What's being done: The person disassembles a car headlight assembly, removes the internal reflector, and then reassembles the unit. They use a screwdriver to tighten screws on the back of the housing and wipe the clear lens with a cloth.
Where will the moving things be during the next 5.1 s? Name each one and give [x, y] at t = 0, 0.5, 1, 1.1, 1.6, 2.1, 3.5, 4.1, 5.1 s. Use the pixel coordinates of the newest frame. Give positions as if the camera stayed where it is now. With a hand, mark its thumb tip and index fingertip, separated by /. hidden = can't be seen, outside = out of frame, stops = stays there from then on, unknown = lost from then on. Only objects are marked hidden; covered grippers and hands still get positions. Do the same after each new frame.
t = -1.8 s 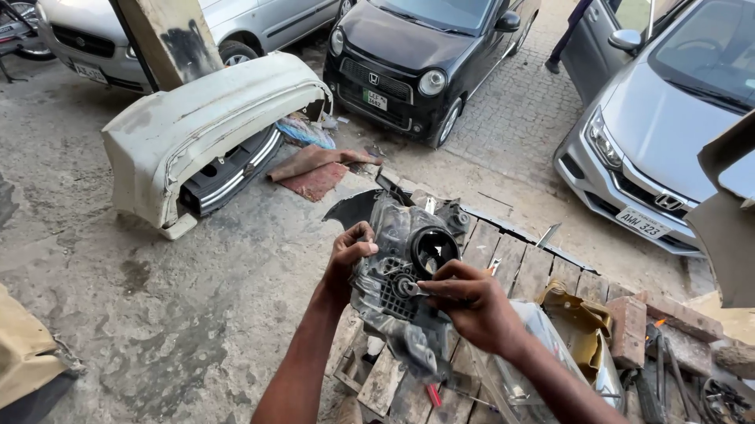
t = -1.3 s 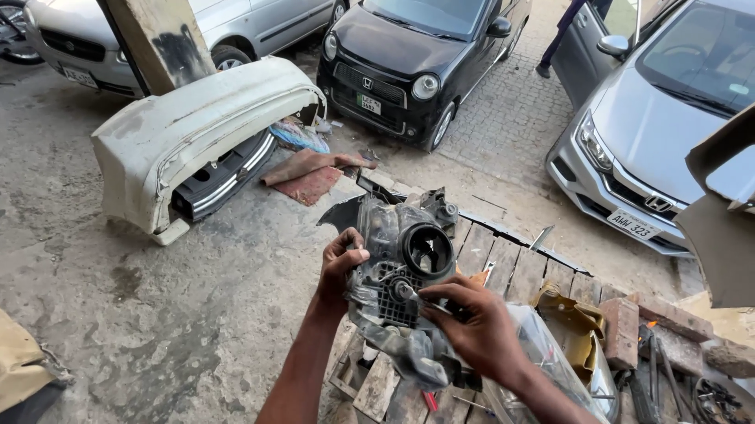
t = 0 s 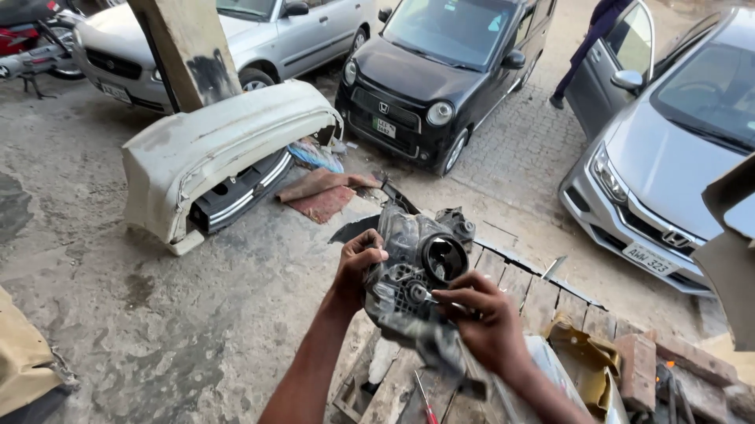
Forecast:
black headlight housing: [413, 278] [413, 291] [416, 293] [417, 294] [421, 288] [461, 288] [471, 278] [472, 287] [489, 288]
chrome headlight reflector: hidden hidden hidden hidden hidden [402, 315] [419, 311] [420, 333] [434, 326]
left hand: [385, 256]/[375, 254] [394, 261]/[387, 253] [397, 260]/[391, 251] [398, 258]/[392, 250] [399, 255]/[394, 247] [406, 244]/[397, 244] [431, 280]/[406, 266] [431, 285]/[422, 293] [442, 282]/[434, 280]
right hand: [439, 311]/[432, 296] [437, 302]/[426, 301] [443, 303]/[431, 304] [446, 302]/[433, 301] [447, 304]/[435, 300] [516, 292]/[509, 276] [464, 264]/[469, 274] [468, 266]/[486, 271] [503, 282]/[507, 282]

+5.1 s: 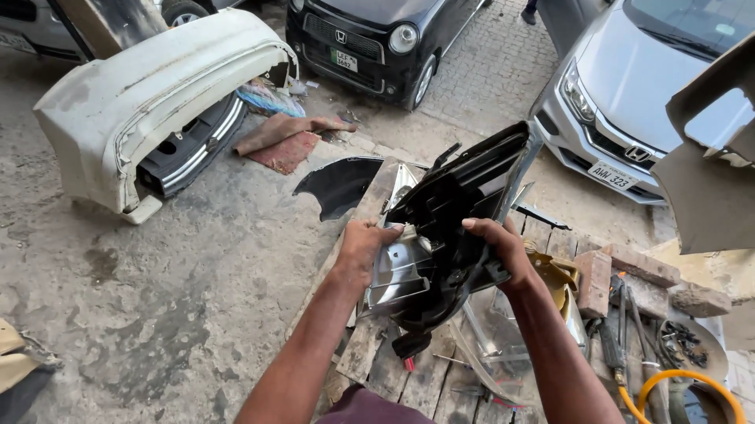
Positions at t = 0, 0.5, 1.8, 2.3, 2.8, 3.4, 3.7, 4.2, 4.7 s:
black headlight housing: [448, 230] [463, 233] [476, 231] [445, 256] [422, 266] [363, 216] [357, 211] [373, 212] [378, 182]
chrome headlight reflector: [396, 273] [414, 241] [373, 226] [378, 267] [379, 292] [370, 204] [363, 185] [366, 187] [356, 211]
left hand: [402, 228]/[394, 227] [436, 225]/[418, 215] [432, 300]/[421, 248] [284, 212]/[264, 165] [313, 288]/[325, 263] [336, 223]/[313, 209] [323, 201]/[311, 196] [338, 240]/[330, 234] [359, 265]/[345, 237]
right hand: [461, 224]/[466, 222] [510, 193]/[494, 190] [584, 229]/[567, 211] [582, 230]/[584, 235] [526, 185]/[503, 184] [444, 194]/[447, 204] [422, 178]/[431, 197] [434, 167]/[441, 170] [401, 187]/[454, 153]

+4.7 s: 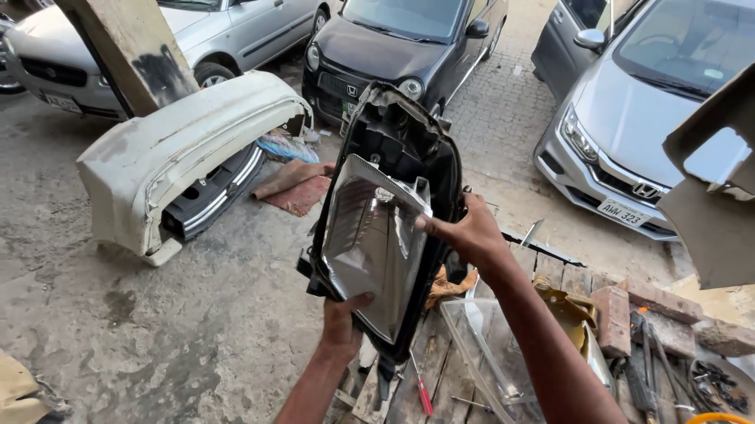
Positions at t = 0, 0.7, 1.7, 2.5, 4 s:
black headlight housing: [392, 218] [384, 195] [389, 228] [402, 238] [420, 268]
chrome headlight reflector: [372, 245] [380, 248] [384, 279] [385, 286] [388, 324]
left hand: [375, 298]/[360, 271] [367, 297]/[356, 273] [331, 237]/[327, 239] [385, 246]/[385, 244] [403, 270]/[397, 258]
right hand: [414, 221]/[460, 190] [434, 238]/[471, 192] [418, 285]/[446, 249] [395, 326]/[429, 305] [465, 284]/[461, 254]

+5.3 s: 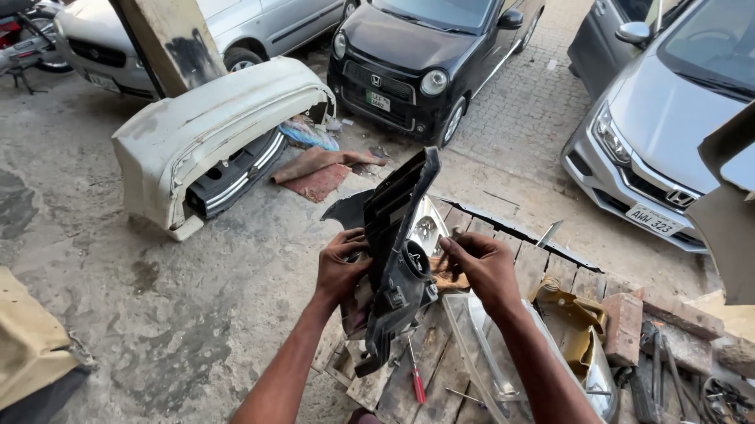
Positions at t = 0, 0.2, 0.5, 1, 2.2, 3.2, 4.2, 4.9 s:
small metal wrench: [441, 241] [433, 262] [418, 254] [409, 261] [411, 252] [438, 258] [418, 250] [421, 261]
left hand: [374, 258]/[371, 249] [376, 256]/[374, 248] [374, 256]/[374, 248] [376, 257]/[372, 246] [376, 253]/[379, 248] [381, 258]/[383, 248] [385, 257]/[381, 249] [390, 256]/[386, 249]
right hand: [442, 241]/[445, 249] [437, 259]/[444, 256] [425, 262]/[418, 251] [410, 258]/[399, 241] [408, 254]/[403, 241] [441, 241]/[443, 241] [427, 252]/[413, 242] [426, 265]/[415, 249]

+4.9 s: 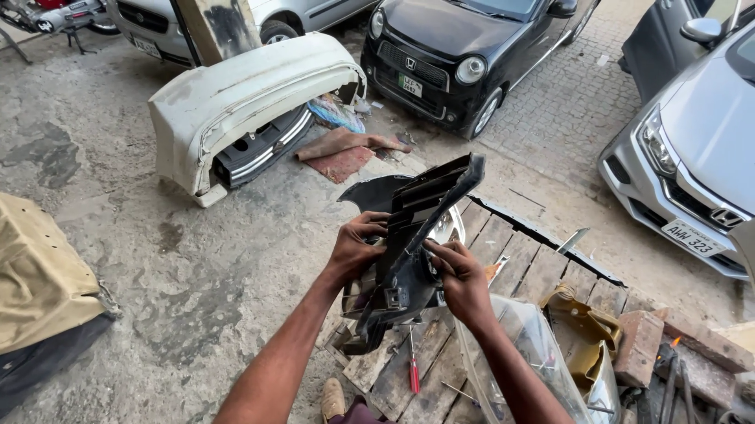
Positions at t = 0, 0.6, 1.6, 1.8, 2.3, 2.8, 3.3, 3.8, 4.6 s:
black headlight housing: [403, 259] [408, 255] [410, 252] [409, 253] [410, 251] [411, 245] [417, 253] [418, 258] [416, 250]
small metal wrench: [429, 254] [437, 246] [434, 250] [434, 247] [435, 240] [439, 241] [442, 243] hidden hidden
right hand: [434, 259]/[424, 241] [453, 253]/[437, 237] [439, 255]/[429, 235] [424, 261]/[429, 239] [440, 246]/[428, 231] [424, 265]/[418, 245] [445, 246]/[432, 233] [449, 242]/[434, 233] [445, 265]/[430, 234]

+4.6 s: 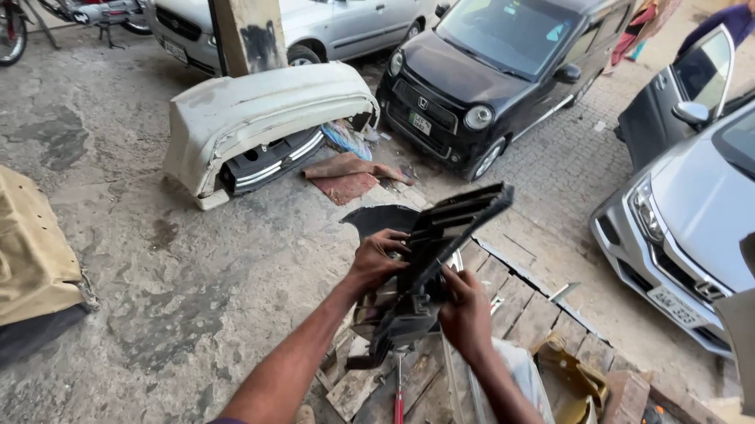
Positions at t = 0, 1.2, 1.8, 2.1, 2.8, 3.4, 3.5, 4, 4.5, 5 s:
right hand: [450, 294]/[438, 262] [470, 278]/[463, 259] [460, 279]/[450, 273] [457, 280]/[446, 276] [467, 284]/[463, 268] [451, 279]/[448, 262] [449, 280]/[449, 262] [450, 281]/[447, 268] [453, 282]/[448, 269] [456, 281]/[454, 265]

